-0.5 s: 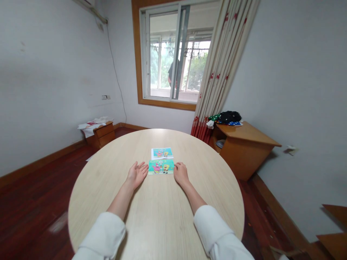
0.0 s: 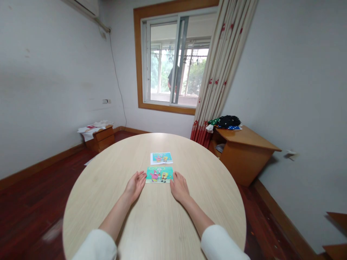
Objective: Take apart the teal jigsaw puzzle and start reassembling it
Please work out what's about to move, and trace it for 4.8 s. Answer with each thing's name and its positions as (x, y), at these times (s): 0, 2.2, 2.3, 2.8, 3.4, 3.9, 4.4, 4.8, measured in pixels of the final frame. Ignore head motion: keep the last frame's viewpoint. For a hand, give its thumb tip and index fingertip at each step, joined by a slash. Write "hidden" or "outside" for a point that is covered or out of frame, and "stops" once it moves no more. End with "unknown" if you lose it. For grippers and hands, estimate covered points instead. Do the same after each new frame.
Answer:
teal jigsaw puzzle: (159, 175) (158, 178) (158, 179) (159, 176) (157, 175) (159, 170) (159, 161) (158, 163)
left hand: (138, 173)/(143, 170) (145, 180)/(145, 176) (145, 179)/(146, 176) (150, 174)/(148, 176) (149, 170)/(147, 172) (153, 163)/(150, 166) (156, 153)/(153, 157) (154, 155)/(151, 158)
right hand: (172, 180)/(173, 173) (173, 180)/(171, 177) (173, 178)/(169, 177) (170, 172)/(169, 172) (170, 170)/(170, 172) (170, 171)/(171, 171) (171, 164)/(170, 163) (164, 162)/(163, 162)

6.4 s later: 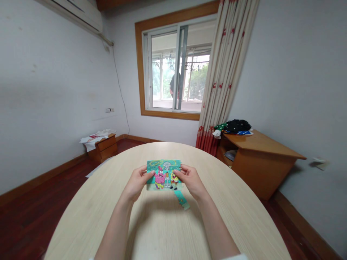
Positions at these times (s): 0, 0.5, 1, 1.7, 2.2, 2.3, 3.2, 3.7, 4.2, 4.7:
teal jigsaw puzzle: (164, 175) (164, 176) (164, 179) (168, 176) (171, 175) (169, 174) (162, 177) (159, 177) (160, 181) (158, 177)
left hand: (158, 171)/(159, 168) (157, 171)/(158, 172) (157, 171)/(152, 179) (157, 171)/(155, 176) (156, 170)/(153, 174) (157, 171)/(154, 175) (163, 174)/(158, 171) (160, 172)/(155, 168) (156, 172)/(153, 168) (158, 173)/(154, 164)
right hand: (173, 171)/(170, 169) (173, 170)/(174, 174) (173, 169)/(176, 176) (174, 168)/(174, 172) (178, 165)/(176, 169) (176, 166)/(175, 169) (165, 172)/(167, 171) (164, 173)/(163, 178) (166, 172)/(169, 176) (165, 176)/(167, 171)

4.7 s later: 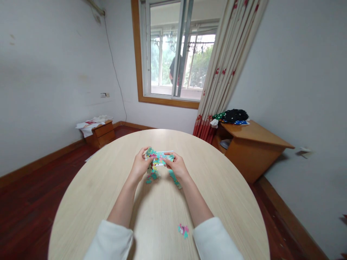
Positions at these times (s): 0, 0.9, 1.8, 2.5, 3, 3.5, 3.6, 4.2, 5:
left hand: (155, 157)/(152, 149) (159, 159)/(157, 153) (162, 160)/(160, 160) (161, 159)/(159, 161) (159, 155)/(156, 157) (162, 158)/(158, 162) (161, 158)/(157, 162) (157, 159)/(160, 158) (160, 158)/(159, 161)
right hand: (162, 159)/(164, 155) (160, 159)/(160, 160) (162, 158)/(164, 157) (160, 157)/(161, 157) (161, 155)/(159, 154) (161, 157)/(160, 156) (161, 157)/(161, 157) (162, 156)/(162, 155) (160, 157)/(161, 159)

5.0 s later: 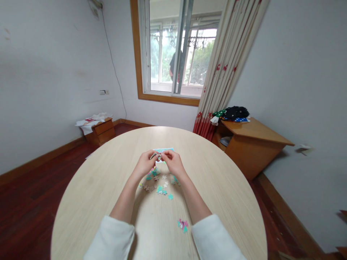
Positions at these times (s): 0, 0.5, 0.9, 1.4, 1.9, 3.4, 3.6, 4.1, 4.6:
left hand: (160, 155)/(159, 158) (160, 154)/(154, 154) (160, 151)/(157, 159) (162, 151)/(158, 156) (163, 154)/(160, 157) (162, 152)/(158, 154) (160, 151)/(157, 152) (159, 151)/(156, 150) (159, 151)/(156, 149)

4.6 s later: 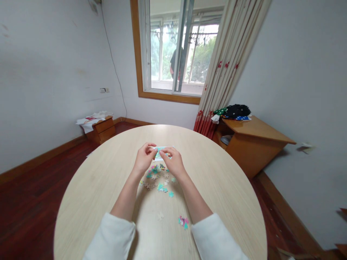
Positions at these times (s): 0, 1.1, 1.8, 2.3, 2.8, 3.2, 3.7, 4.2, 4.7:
teal jigsaw puzzle: (158, 152) (157, 179) (158, 170) (159, 154) stops
left hand: (159, 149)/(156, 147) (154, 158)/(153, 164) (154, 159)/(154, 162) (159, 156)/(158, 155) (159, 152)/(158, 150) (159, 152)/(158, 152) (161, 154)/(160, 152) (162, 155)/(159, 147) (161, 154)/(158, 147)
right hand: (160, 152)/(158, 154) (156, 174)/(152, 167) (160, 171)/(155, 164) (160, 157)/(158, 149) (162, 153)/(160, 150) (162, 151)/(160, 150) (161, 151)/(159, 153) (162, 151)/(162, 152) (158, 153)/(158, 154)

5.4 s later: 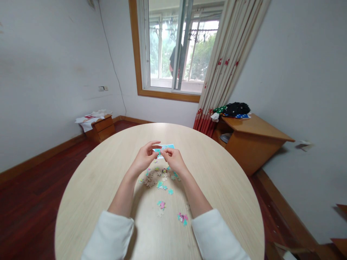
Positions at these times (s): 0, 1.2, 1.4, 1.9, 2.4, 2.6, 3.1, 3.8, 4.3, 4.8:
teal jigsaw puzzle: (159, 152) (156, 177) stops
teal puzzle edge strip: (175, 175) (174, 171) (174, 170) (171, 166) (165, 157) (163, 154) (163, 152) stops
left hand: (161, 153)/(161, 143) (158, 151)/(157, 149) (158, 151)/(157, 149) (158, 151)/(158, 149) (165, 158)/(162, 163) (164, 156)/(160, 160) (164, 152)/(157, 159) (165, 152)/(159, 157) (163, 151)/(158, 152) (163, 151)/(160, 153)
right hand: (159, 150)/(161, 157) (173, 174)/(176, 169) (174, 174)/(175, 170) (172, 165)/(171, 163) (164, 152)/(165, 150) (164, 151)/(163, 149) (162, 154)/(162, 149) (162, 151)/(163, 151) (160, 152)/(161, 154) (160, 153)/(163, 155)

